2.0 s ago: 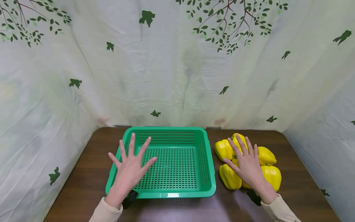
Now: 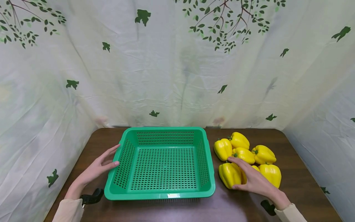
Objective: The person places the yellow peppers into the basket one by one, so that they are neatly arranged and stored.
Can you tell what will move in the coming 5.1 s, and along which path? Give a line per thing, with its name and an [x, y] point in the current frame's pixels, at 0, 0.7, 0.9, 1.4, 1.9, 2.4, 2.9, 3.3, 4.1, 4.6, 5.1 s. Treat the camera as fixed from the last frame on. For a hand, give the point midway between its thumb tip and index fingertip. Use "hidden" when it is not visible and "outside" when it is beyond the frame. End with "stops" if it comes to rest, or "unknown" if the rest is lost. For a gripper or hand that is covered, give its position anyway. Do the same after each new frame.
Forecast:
yellow bell pepper: [230, 175] [230, 176] [230, 175] [229, 172] [226, 166] [224, 159] [212, 153] [202, 149] [188, 145] [174, 145] [164, 146]
right hand: [224, 172] [225, 175] [225, 175] [225, 171] [223, 165] [222, 159] [210, 153] [200, 149] [186, 145] [172, 145] [162, 146]

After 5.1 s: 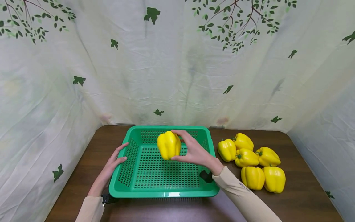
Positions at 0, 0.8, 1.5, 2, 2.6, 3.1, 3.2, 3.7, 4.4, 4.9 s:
yellow bell pepper: [169, 145] [157, 145] [150, 146] [147, 147] [145, 149] stops
right hand: [167, 145] [153, 144] [146, 144] [142, 145] [139, 147] [139, 148] [139, 148] [142, 144] [152, 136] [164, 133]

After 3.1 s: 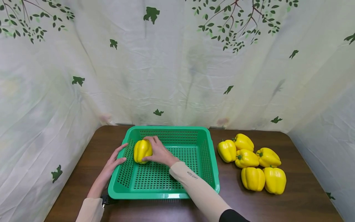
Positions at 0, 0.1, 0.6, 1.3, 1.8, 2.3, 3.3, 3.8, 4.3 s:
right hand: [138, 148] [138, 149] [141, 145] [151, 137] [163, 133] [178, 130] [204, 132] [216, 137] [222, 144]

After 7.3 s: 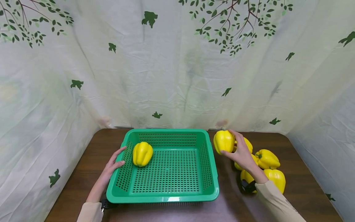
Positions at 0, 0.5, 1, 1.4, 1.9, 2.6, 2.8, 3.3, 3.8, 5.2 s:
yellow bell pepper: [224, 142] [217, 139] [207, 138] [199, 137] [187, 138] [174, 141] [171, 142] [166, 146] [162, 149] [160, 153]
right hand: [220, 140] [214, 136] [203, 136] [194, 135] [183, 136] [169, 139] [166, 140] [160, 143] [156, 146] [154, 150]

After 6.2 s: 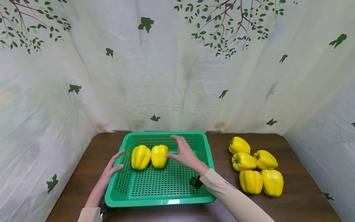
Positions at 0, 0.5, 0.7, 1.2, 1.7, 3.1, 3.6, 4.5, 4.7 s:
yellow bell pepper: [244, 162] [244, 162] [244, 162] [244, 162] [244, 162] [244, 162] [243, 161] [231, 158] [225, 158]
right hand: [163, 145] [170, 142] [173, 141] [184, 138] [197, 137] [233, 150] [236, 157] [224, 153] [219, 152]

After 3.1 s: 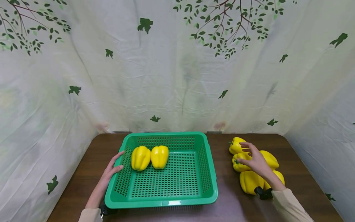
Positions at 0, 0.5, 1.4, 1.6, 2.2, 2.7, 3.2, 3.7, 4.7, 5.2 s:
yellow bell pepper: [243, 162] [244, 162] [231, 159] [225, 158] [220, 157] [220, 157] [220, 156] [222, 153] [221, 144] [213, 142]
right hand: [233, 151] [236, 158] [224, 154] [219, 153] [218, 153] [216, 156] [217, 155] [219, 153] [218, 144] [212, 141]

